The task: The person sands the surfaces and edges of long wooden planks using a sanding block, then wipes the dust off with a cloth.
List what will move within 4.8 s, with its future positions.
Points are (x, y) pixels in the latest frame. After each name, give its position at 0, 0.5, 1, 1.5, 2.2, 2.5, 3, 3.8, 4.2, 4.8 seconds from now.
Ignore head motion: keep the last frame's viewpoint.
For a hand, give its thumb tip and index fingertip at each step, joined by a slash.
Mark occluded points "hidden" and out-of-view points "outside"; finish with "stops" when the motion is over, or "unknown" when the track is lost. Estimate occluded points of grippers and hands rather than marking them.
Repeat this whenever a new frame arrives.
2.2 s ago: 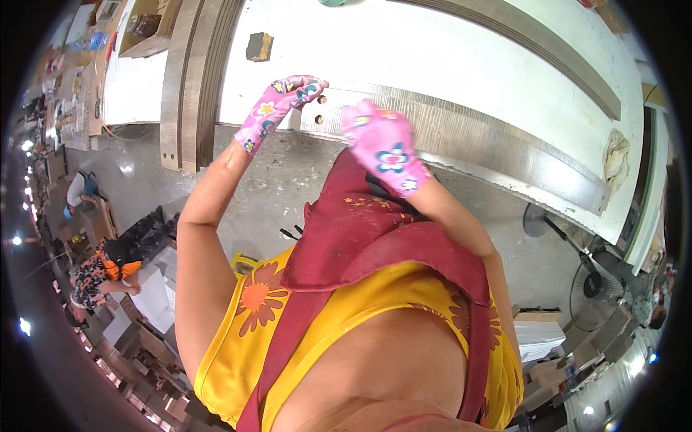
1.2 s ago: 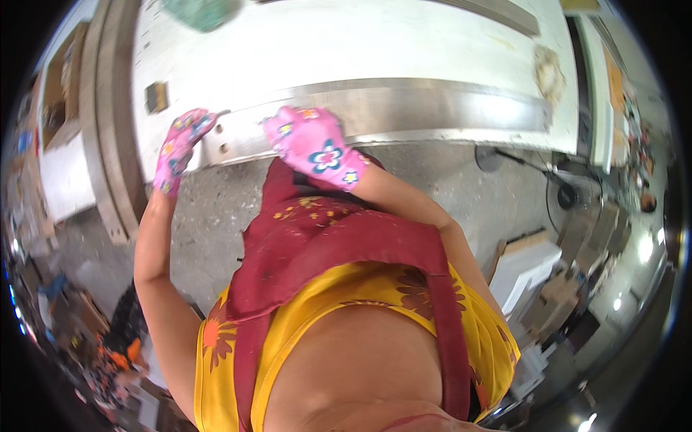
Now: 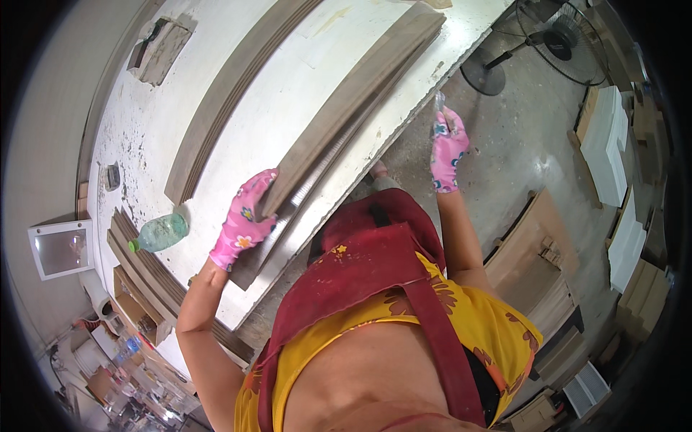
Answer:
small metal scraper blade: (439, 100) (447, 20) (445, 119) (436, 125) (459, 66) (467, 42) (435, 127) hidden hidden hidden
long wood-grain plank: (330, 122) (342, 121) (326, 116) (297, 106) (330, 123) (324, 127) (232, 57) (240, 60) (219, 82) (219, 82)
left hand: (271, 217)/(275, 172) (300, 217)/(281, 170) (267, 208)/(265, 171) (249, 178)/(250, 155) (297, 210)/(265, 162) (287, 205)/(259, 161) (228, 94)/(207, 70) (228, 104)/(211, 71) (273, 188)/(253, 145) (261, 242)/(232, 209)
right hand: (437, 114)/(440, 106) (453, 25)/(456, 32) (447, 122)/(447, 119) (439, 133)/(440, 129) (396, 61)/(395, 58) (472, 49)/(474, 45) (439, 133)/(439, 129) (373, 110)/(370, 112) (432, 33)/(429, 26) (301, 199)/(294, 190)

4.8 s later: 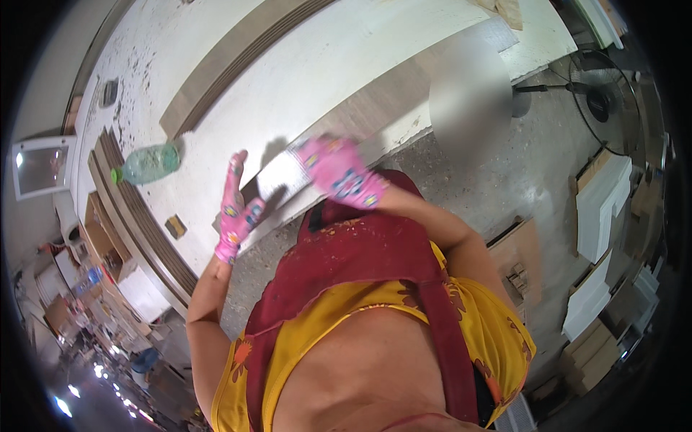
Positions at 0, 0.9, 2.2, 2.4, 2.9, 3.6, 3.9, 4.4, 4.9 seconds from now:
small metal scraper blade: hidden (276, 222) (436, 134) hidden hidden hidden hidden (367, 98) (338, 119)
long wood-grain plank: (362, 113) (362, 113) (334, 120) (335, 104) (344, 114) (354, 119) stops
left hand: (265, 202)/(239, 157) (234, 210)/(221, 172) (259, 182)/(285, 163) (272, 170)/(278, 144) (285, 201)/(268, 157) (177, 195)/(160, 174) (160, 257)/(149, 243) (232, 252)/(210, 232) (234, 246)/(209, 229)
right hand: (315, 163)/(310, 151) (296, 228)/(296, 224) (434, 147)/(438, 140) (361, 147)/(358, 138) (483, 42)/(485, 43) (296, 189)/(289, 181) (333, 133)/(337, 132) (373, 112)/(373, 110) (353, 122)/(344, 110)

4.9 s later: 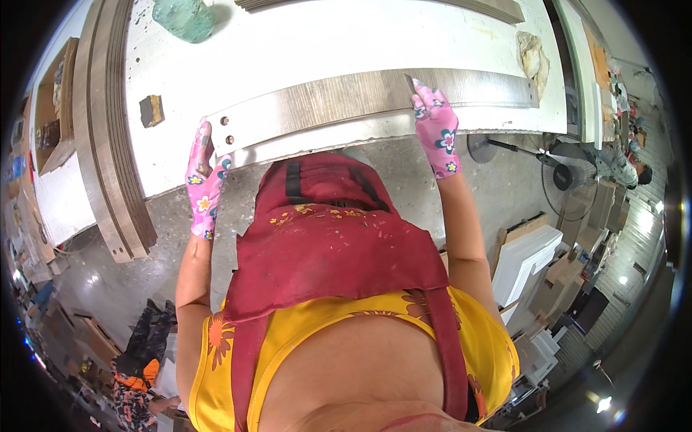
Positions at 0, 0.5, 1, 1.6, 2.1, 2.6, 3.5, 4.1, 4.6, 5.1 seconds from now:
small metal scraper blade: (411, 84) (433, 78) hidden hidden hidden (541, 105) (473, 124) (468, 129) (469, 127) (500, 110)
long wood-grain plank: (370, 93) (362, 97) (382, 86) (382, 86) (382, 86) (403, 75) outside outside outside outside
left hand: (229, 157)/(206, 124) (228, 161)/(201, 131) (210, 164)/(180, 143) (191, 166)/(171, 145) (374, 111)/(368, 59) (387, 116)/(425, 71) outside outside outside outside
right hand: (424, 94)/(421, 80) (439, 90)/(438, 79) (262, 141)/(251, 124) (276, 110)/(269, 95) (526, 101)/(524, 97) (542, 110)/(542, 109) (471, 131)/(475, 127) (467, 137)/(469, 133) (469, 134)/(470, 131) (454, 88)/(458, 85)

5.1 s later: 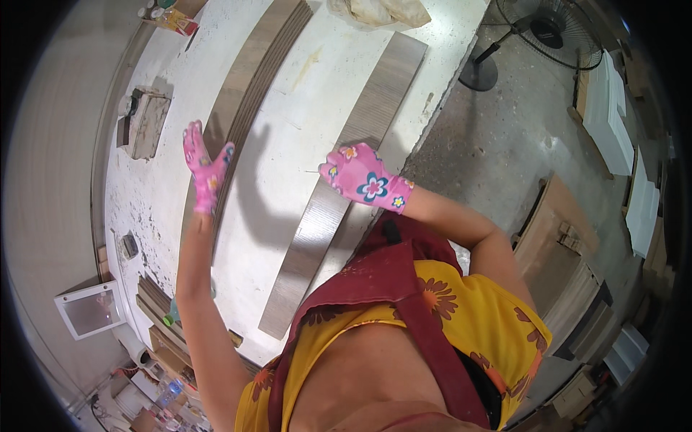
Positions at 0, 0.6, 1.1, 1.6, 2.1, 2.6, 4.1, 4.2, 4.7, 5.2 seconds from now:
small metal scraper blade: (414, 90) (408, 31) hidden hidden hidden hidden hidden hidden hidden (438, 31)
long wood-grain plank: (333, 194) (333, 194) (333, 194) (333, 194) (333, 194) (340, 182) (329, 198) (339, 182) (339, 184) (343, 172)
left hand: (229, 145)/(198, 121) (318, 268)/(294, 229) (213, 287)/(196, 259) (215, 357)/(205, 342) (235, 359)/(221, 345) (322, 273)/(292, 241) (315, 293)/(288, 265) (308, 291)/(281, 262) stops
right hand: (336, 179)/(337, 172) (417, 35)/(419, 32) (312, 274)/(308, 266) (286, 317)/(280, 310) (307, 224)/(306, 218) (354, 198)/(353, 192) (340, 184)/(342, 181) (391, 100)/(395, 99) (385, 74)/(389, 74) (445, 33)/(448, 33)

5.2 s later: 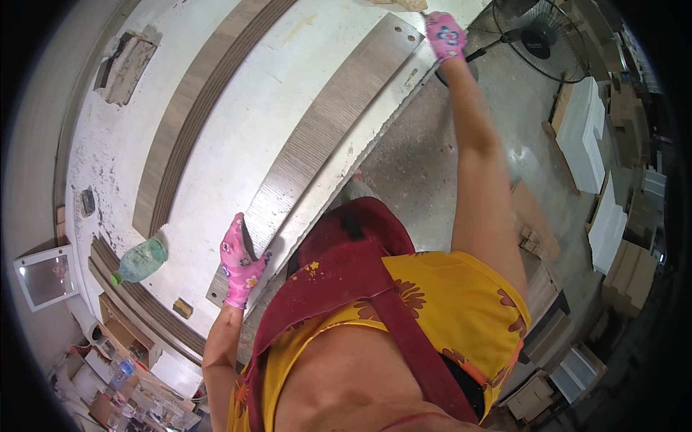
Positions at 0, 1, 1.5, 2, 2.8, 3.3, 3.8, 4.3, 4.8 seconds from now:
small metal scraper blade: (423, 16) (317, 109) (260, 179) (225, 264) (419, 38) (425, 19) (405, 101) (387, 114) hidden
long wood-grain plank: (310, 140) (298, 171) (298, 171) (298, 171) (298, 171) (307, 143) (302, 133) (275, 153) (280, 148)
left hand: (265, 252)/(240, 215) (179, 299)/(162, 290) (195, 328)/(184, 321) (201, 329)/(190, 321) (274, 248)/(238, 216) (281, 228)/(254, 189) (255, 242)/(242, 199) (245, 217)/(240, 195) (272, 219)/(240, 182)
right hand: (429, 18)/(432, 19) (301, 163)/(300, 163) (263, 204)/(269, 203) (242, 274)/(240, 274) (416, 50)/(415, 47) (417, 27)/(420, 31) (405, 109)/(407, 105) (388, 128)/(387, 123) (348, 51)/(349, 53)

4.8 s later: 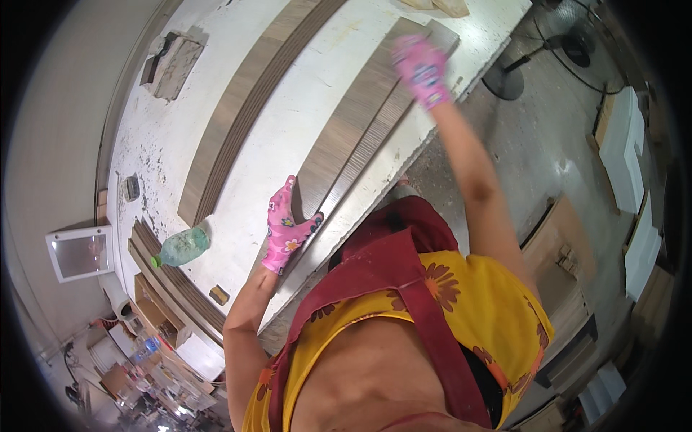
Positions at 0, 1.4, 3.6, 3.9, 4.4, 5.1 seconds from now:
small metal scraper blade: hidden (394, 65) (459, 36) (467, 43) (478, 54) hidden
long wood-grain plank: (333, 146) (241, 83) (221, 112) stops
long wood-grain plank: (360, 160) (360, 160) (360, 160) (356, 136) (352, 121) (328, 110)
left hand: (318, 215)/(292, 175) (246, 122)/(228, 86) (280, 257)/(254, 226) (335, 213)/(306, 170) (321, 212)/(301, 172) (308, 197)/(292, 157)
right hand: (405, 57)/(406, 58) (400, 80)/(398, 75) (448, 50)/(454, 47) (367, 163)/(360, 159) (479, 69)/(477, 70) (467, 198)/(467, 193)

